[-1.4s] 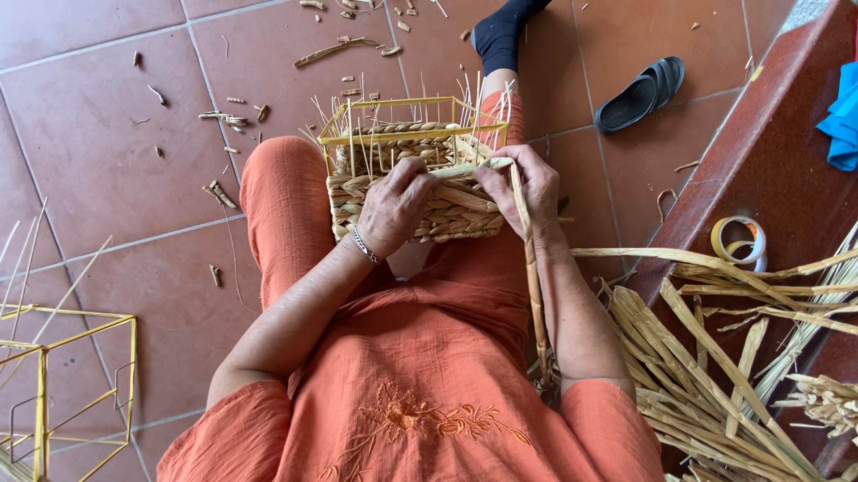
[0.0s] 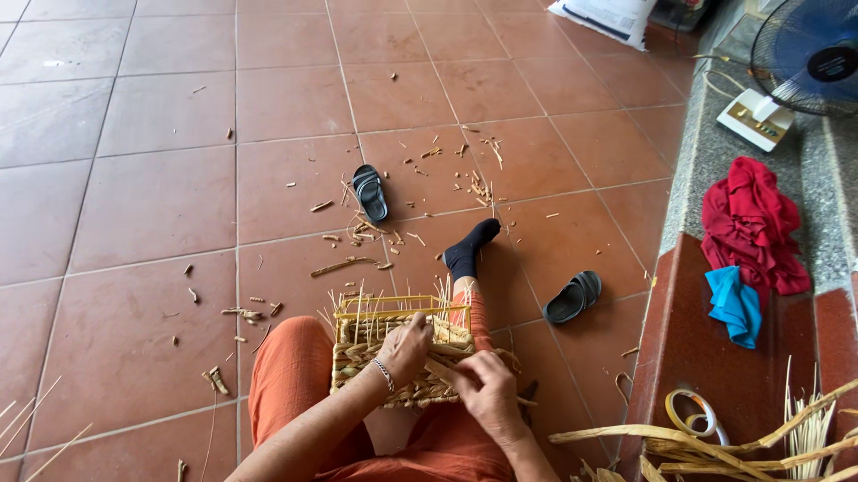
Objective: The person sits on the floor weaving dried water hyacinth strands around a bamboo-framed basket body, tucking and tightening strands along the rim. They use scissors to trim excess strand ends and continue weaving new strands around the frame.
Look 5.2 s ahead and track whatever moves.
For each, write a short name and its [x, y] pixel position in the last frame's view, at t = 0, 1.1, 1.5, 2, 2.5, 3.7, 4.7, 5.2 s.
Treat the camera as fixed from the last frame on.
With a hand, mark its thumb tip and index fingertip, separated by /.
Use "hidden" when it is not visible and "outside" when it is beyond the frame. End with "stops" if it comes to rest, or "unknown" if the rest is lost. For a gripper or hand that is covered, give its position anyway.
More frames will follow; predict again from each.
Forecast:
long dried water hyacinth strand: [449, 368] [525, 364] [500, 414] [490, 408] [486, 421] [459, 348] [591, 315] [552, 255]
short dried water hyacinth strand: hidden hidden hidden hidden hidden hidden [543, 350] [506, 327]
left hand: [425, 347]/[428, 330] [439, 356]/[439, 342] [447, 361]/[433, 355] [437, 355]/[436, 347] [437, 338]/[433, 324] [440, 338]/[436, 309] [448, 357]/[453, 341] [454, 345]/[450, 328]
right hand: [454, 373]/[462, 370] [453, 343]/[451, 339] [455, 342]/[456, 344] [446, 345]/[469, 341] [451, 359]/[469, 366] [458, 352]/[466, 344] [475, 344]/[474, 343] [465, 357]/[464, 354]

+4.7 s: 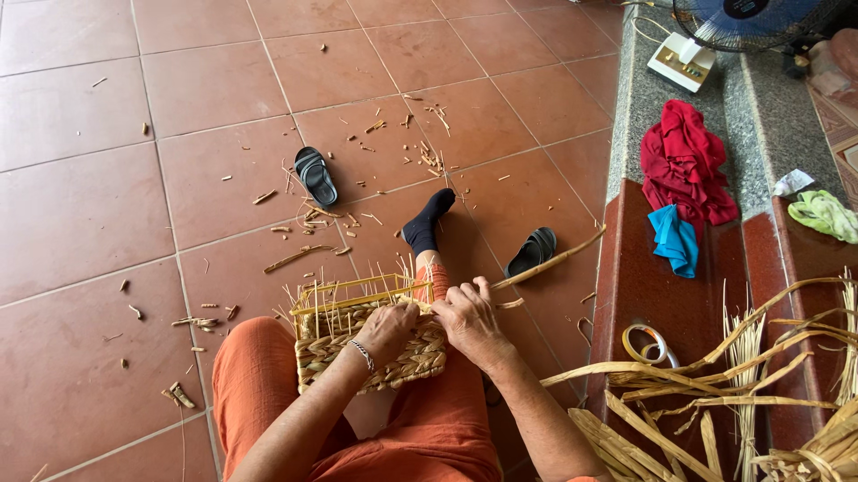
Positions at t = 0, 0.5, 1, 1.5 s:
long dried water hyacinth strand: [543, 265] [500, 213] [431, 253] [455, 263]
short dried water hyacinth strand: [503, 305] [465, 289] [447, 309] [426, 376]
left hand: [414, 326]/[416, 311] [418, 314]/[410, 298] [406, 326]/[398, 312] [411, 329]/[404, 321]
right hand: [438, 310]/[437, 309] [430, 324]/[428, 322] [420, 320]/[424, 317] [423, 347]/[419, 335]

